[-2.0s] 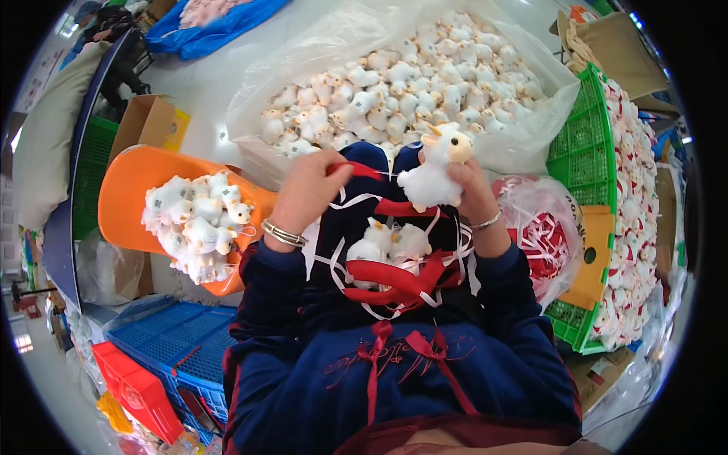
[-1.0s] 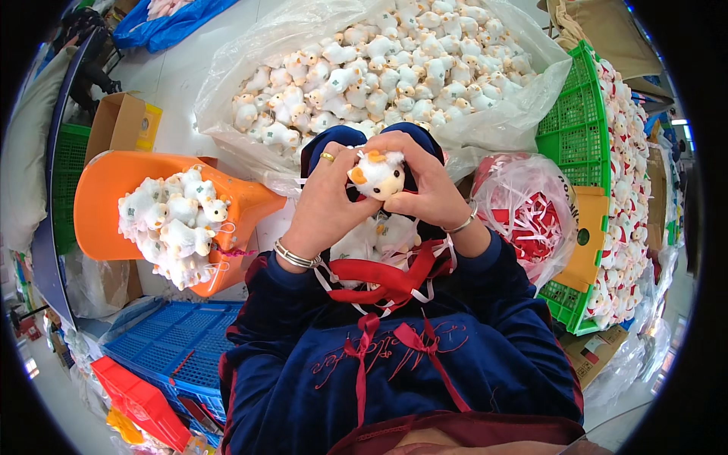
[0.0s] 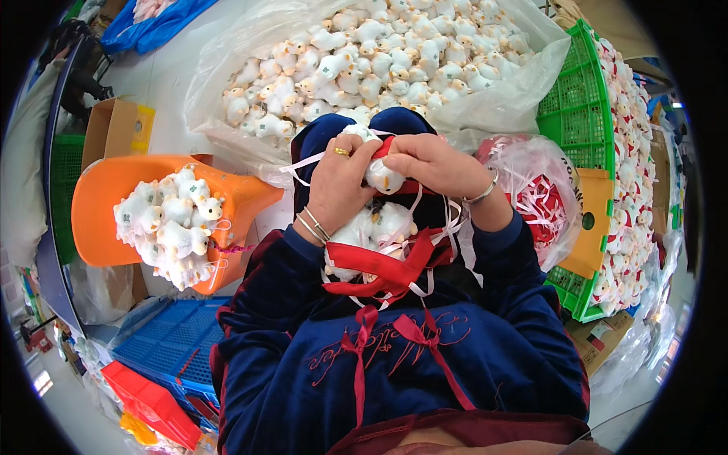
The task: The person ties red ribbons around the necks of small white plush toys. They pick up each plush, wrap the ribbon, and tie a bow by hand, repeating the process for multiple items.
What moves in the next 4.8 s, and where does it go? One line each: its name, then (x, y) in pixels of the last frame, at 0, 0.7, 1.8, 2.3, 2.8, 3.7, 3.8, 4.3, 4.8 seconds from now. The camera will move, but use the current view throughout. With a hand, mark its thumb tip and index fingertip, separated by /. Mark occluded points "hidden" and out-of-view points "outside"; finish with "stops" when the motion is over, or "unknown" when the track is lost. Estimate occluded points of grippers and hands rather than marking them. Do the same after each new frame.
small white plush goat: (375, 165) (368, 169) (348, 156) (352, 151) (363, 144) stops
red scarf with white ribbon ties: (383, 147) (391, 142) (383, 141) (381, 137) (388, 130) (390, 147) (391, 148) (394, 142) (372, 129)
left hand: (375, 181)/(379, 143) (372, 183)/(373, 150) (339, 159)/(346, 134) (339, 153)/(350, 128) (364, 145)/(354, 130) (337, 161)/(332, 157) (350, 177)/(346, 171) (364, 160)/(356, 155) (357, 137)/(353, 132)
right hand: (387, 157)/(390, 168) (385, 141)/(370, 123) (413, 93)/(414, 84) (386, 139)/(377, 147) (380, 139)/(380, 142) (369, 169)/(385, 139) (370, 172)/(386, 141) (382, 144)/(387, 141) (370, 138)/(377, 135)

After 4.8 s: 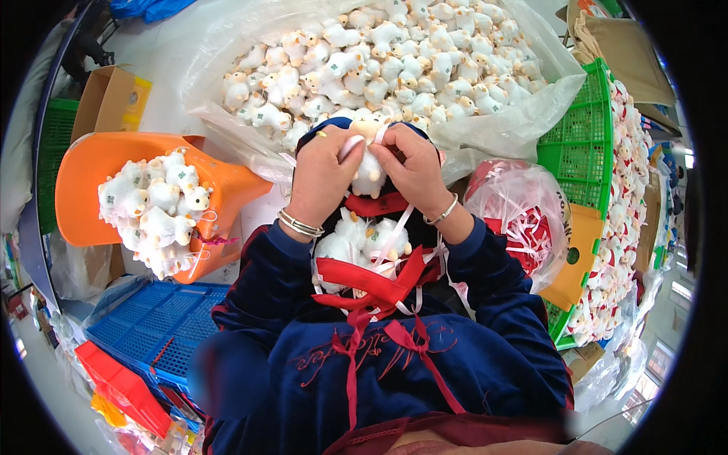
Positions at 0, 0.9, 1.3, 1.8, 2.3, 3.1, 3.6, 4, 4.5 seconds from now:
left hand: (360, 147)/(356, 140) (378, 146)/(379, 142) (374, 144)/(375, 135) (373, 141)/(376, 131) (378, 143)/(381, 133) (373, 140)/(372, 137) (368, 150)/(371, 139) (366, 150)/(367, 141) (362, 154)/(364, 145)
right hand: (373, 149)/(381, 147) (378, 127)/(368, 123) (396, 105)/(394, 113) (410, 170)/(408, 174) (410, 99)/(390, 99) (377, 146)/(386, 143) (384, 150)/(385, 149) (397, 121)/(397, 128) (393, 152)/(402, 155)

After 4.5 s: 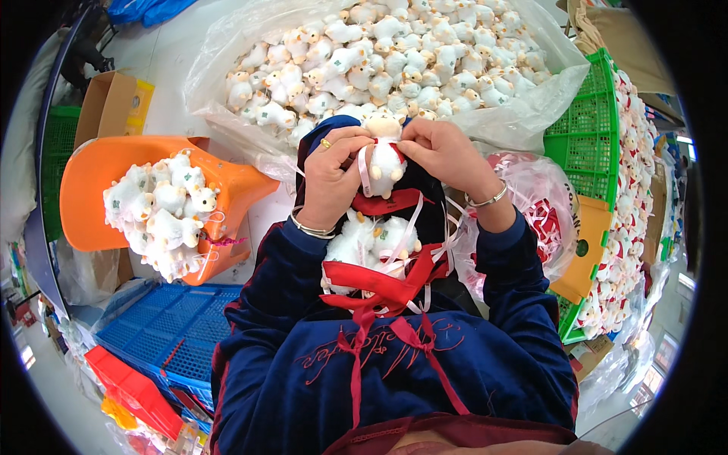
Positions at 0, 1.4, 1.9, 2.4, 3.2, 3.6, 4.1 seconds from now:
red scarf with white ribbon ties: (387, 147) (400, 152) (394, 148) (396, 150) (399, 153) (400, 152) (405, 145)
left hand: (370, 151)/(372, 142) (392, 153)/(384, 161) (390, 155)/(383, 160) (388, 151)/(394, 148) (392, 153)/(391, 153) (395, 153)/(394, 153) (405, 150)/(407, 141)

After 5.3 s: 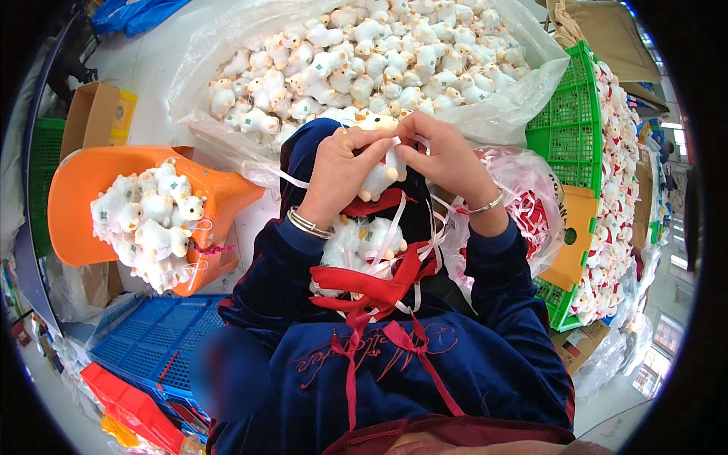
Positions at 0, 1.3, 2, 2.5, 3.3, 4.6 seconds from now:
red scarf with white ribbon ties: (392, 144) (388, 148) (379, 145) (376, 145) (385, 145) (385, 143)
left hand: (388, 145)/(388, 136) (385, 143)/(387, 137) (370, 148)/(371, 147) (365, 146)/(362, 146) (373, 150)/(374, 143) (380, 152)/(380, 148)
right hand: (399, 144)/(401, 138) (393, 135)/(394, 141) (395, 139)/(398, 144) (388, 182)/(388, 181) (396, 158)/(396, 159) (388, 133)/(387, 134)

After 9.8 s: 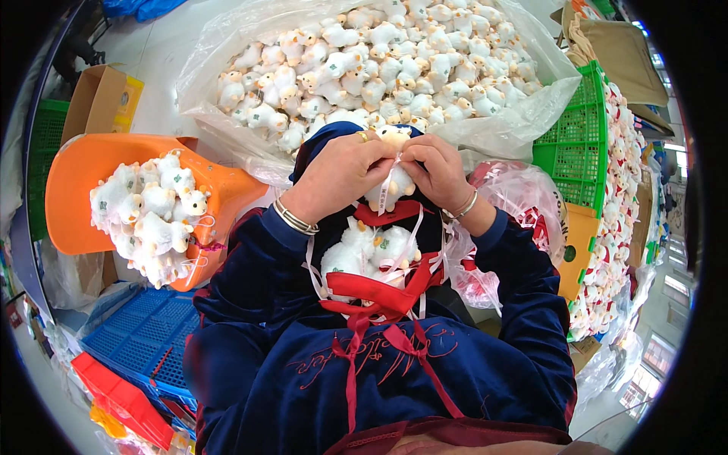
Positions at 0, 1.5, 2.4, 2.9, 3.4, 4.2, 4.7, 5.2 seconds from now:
small white plush goat: (391, 171) (393, 173) (390, 171) (390, 169) (390, 169) (390, 169) (389, 168) (390, 152)
left hand: (386, 164)/(388, 157) (392, 161)/(390, 157) (388, 162)/(383, 159) (386, 165)/(378, 161) (385, 164)/(382, 160) (388, 165)/(376, 159) (383, 175)/(376, 166) (392, 188)/(365, 164)
right hand: (400, 163)/(405, 156) (402, 164)/(408, 155) (401, 165)/(409, 157) (402, 162)/(407, 155) (402, 168)/(404, 161) (400, 163)/(400, 158) (413, 168)/(414, 160) (400, 187)/(413, 152)

